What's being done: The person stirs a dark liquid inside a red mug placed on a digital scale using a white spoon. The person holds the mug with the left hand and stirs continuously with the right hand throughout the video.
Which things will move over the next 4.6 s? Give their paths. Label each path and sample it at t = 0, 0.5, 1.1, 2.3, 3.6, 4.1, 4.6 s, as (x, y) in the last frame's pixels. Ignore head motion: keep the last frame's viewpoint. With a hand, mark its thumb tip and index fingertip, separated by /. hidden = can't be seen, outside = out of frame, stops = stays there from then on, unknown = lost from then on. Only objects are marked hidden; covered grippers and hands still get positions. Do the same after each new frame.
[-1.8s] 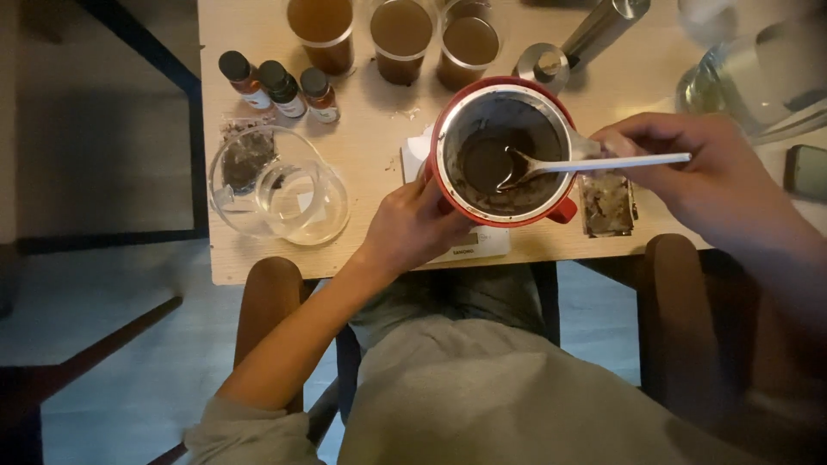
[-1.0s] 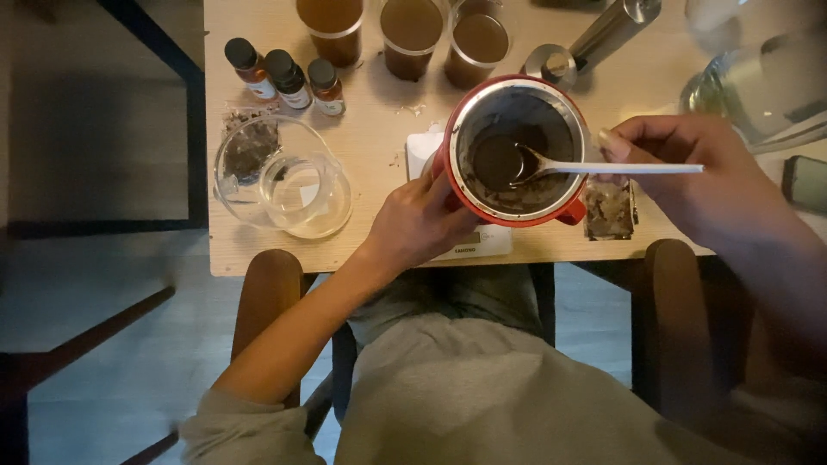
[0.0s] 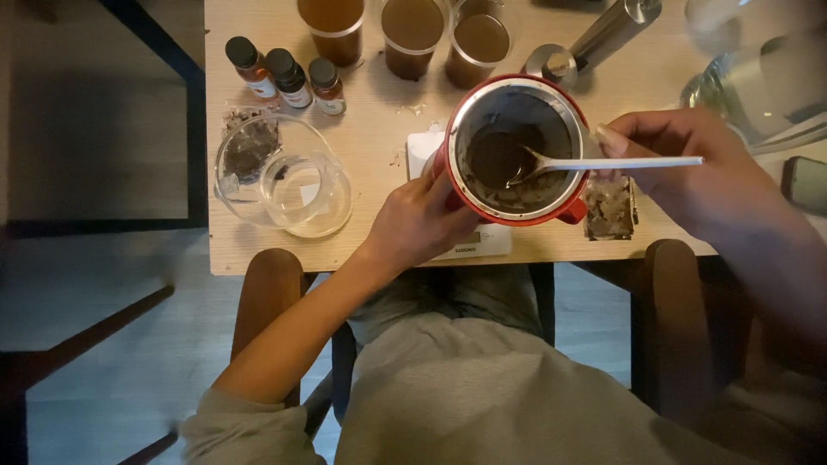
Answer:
white plastic spoon: (600, 164) (598, 161) (599, 157) (599, 172) (634, 189) (594, 164) (624, 185)
metal mesh coffee filter: (517, 149) (516, 148) (514, 146) (518, 146) (489, 155) stops
red mug-shaped dripper: (516, 151) (515, 152) (516, 153) (505, 155) stops
left hand: (481, 213)/(481, 194) (477, 214)/(480, 200) (478, 208)/(482, 200) (478, 226)/(467, 198) (481, 219)/(457, 200) (471, 214)/(454, 207) (475, 214)/(454, 208)
right hand: (598, 149)/(590, 164) (595, 158)/(598, 164) (592, 154)/(604, 164) (606, 172)/(609, 118) (678, 195)/(622, 186) (627, 164)/(591, 163) (654, 179)/(613, 182)

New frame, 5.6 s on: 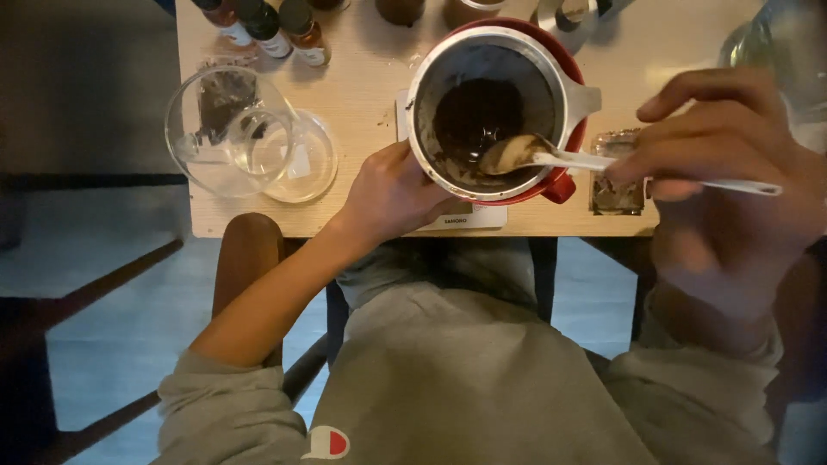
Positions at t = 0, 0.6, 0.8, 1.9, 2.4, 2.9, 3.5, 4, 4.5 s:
white plastic spoon: (620, 167) (579, 148) (591, 163) (548, 173) (546, 184) (552, 185) (580, 169) (551, 181) (564, 172)
metal mesh coffee filter: (488, 114) (487, 107) (484, 107) (486, 89) (488, 91) (483, 89) (488, 93) stops
left hand: (468, 191)/(444, 156) (467, 193)/(454, 166) (473, 191)/(461, 165) (463, 189)/(472, 163) (473, 189)/(471, 167) (467, 186)/(469, 166) (474, 192)/(475, 178) stops
right hand: (659, 187)/(620, 169) (617, 142)/(574, 149) (619, 162)/(591, 163) (565, 204)/(566, 168) (547, 207)/(555, 169) (563, 193)/(566, 167) (605, 191)/(594, 158) (556, 202)/(559, 175) (567, 192)/(566, 166)

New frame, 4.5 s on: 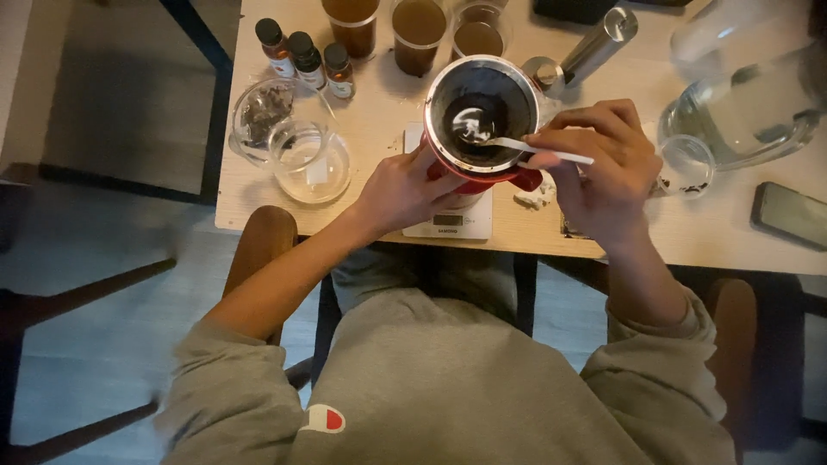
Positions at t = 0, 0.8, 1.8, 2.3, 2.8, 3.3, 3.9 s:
white plastic spoon: (530, 147) (535, 150) (534, 148) (531, 139) (548, 130) (536, 150) (550, 138)
right hand: (531, 158)/(532, 146) (550, 153)/(543, 153) (555, 148)/(540, 136) (550, 137)/(544, 127) (579, 143)/(564, 125) (557, 142)/(548, 135) (569, 149)/(563, 132)

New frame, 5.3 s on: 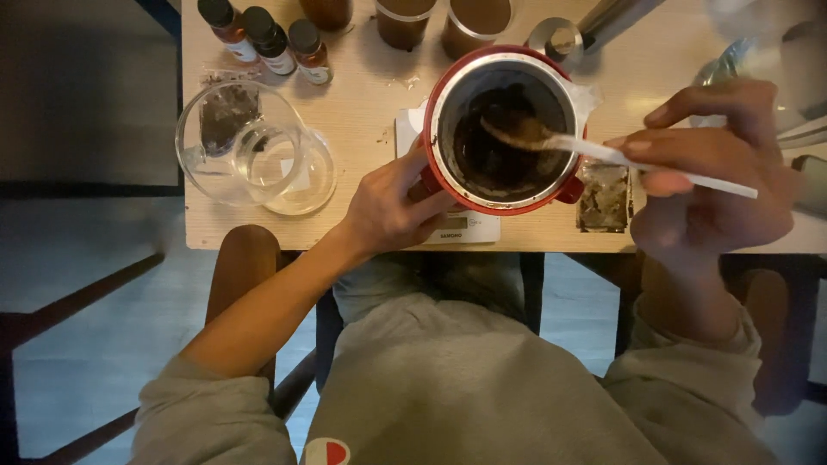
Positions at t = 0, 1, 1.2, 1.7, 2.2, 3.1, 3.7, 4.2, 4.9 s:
white plastic spoon: (610, 155) (583, 158) (597, 153) (588, 171) (580, 180) (576, 179) (583, 167) (602, 184) (607, 149)
right hand: (651, 181)/(635, 148) (609, 167)/(598, 154) (634, 172)/(621, 143) (615, 185)/(612, 159) (612, 184)/(604, 156) (587, 221)/(601, 188) (598, 215)/(604, 173) (647, 209)/(625, 157) (642, 174)/(633, 145)

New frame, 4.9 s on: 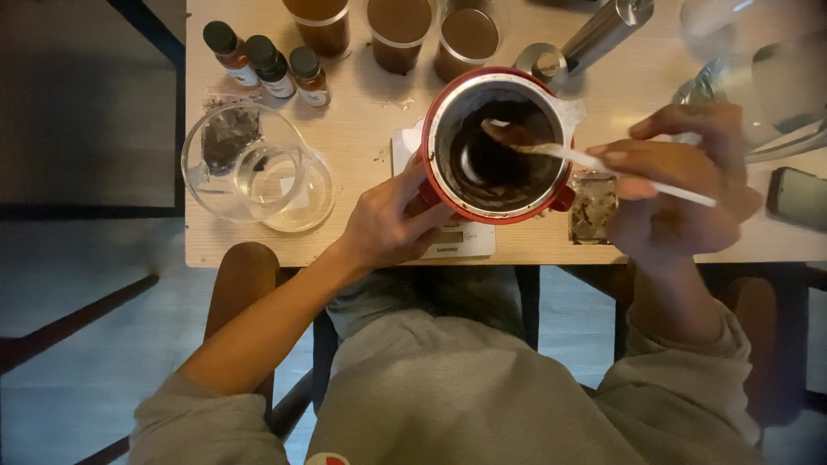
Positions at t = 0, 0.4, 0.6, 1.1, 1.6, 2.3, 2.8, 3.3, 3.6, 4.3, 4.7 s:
white plastic spoon: (592, 161) (586, 194) (576, 185) (600, 160) (561, 192) (598, 174) (580, 206) (602, 174) (612, 158) (605, 175) (543, 205)
right hand: (625, 184)/(615, 158) (631, 207)/(599, 179) (606, 186)/(586, 169) (643, 179)/(628, 161) (588, 192)/(578, 182) (624, 194)/(614, 167) (608, 203)/(633, 165) (638, 175)/(622, 160) (648, 180)/(629, 152) (622, 202)/(623, 176) (554, 220)/(564, 212)

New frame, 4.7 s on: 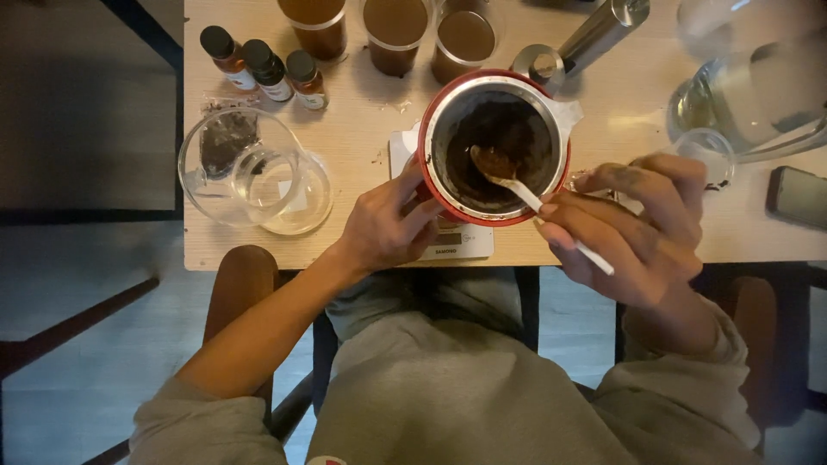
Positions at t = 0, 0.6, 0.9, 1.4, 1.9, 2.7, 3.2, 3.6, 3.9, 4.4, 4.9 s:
white plastic spoon: (539, 207) (604, 176) (581, 182) (596, 170) (574, 179) (600, 158) (573, 181) (588, 195) (582, 177) (558, 187) (568, 188)
metal mesh coffee filter: (495, 147) (496, 147) (495, 148) (497, 146) (495, 149) (487, 150) (459, 150) (467, 149) (482, 148) (496, 148) (482, 150)
red mug-shaped dripper: (494, 149) (494, 148) (494, 149) (496, 148) (495, 150) (486, 151) (456, 152) (465, 150) (481, 151) (493, 151) (480, 152)
right hand: (550, 221)/(560, 214) (635, 206)/(621, 177) (605, 207)/(604, 184) (632, 199)/(618, 168) (599, 179)/(579, 168) (634, 173)/(615, 156) (589, 191)/(579, 176) (606, 210)/(584, 188) (598, 189)/(587, 172) (581, 210)/(571, 185) (579, 199)/(573, 178)

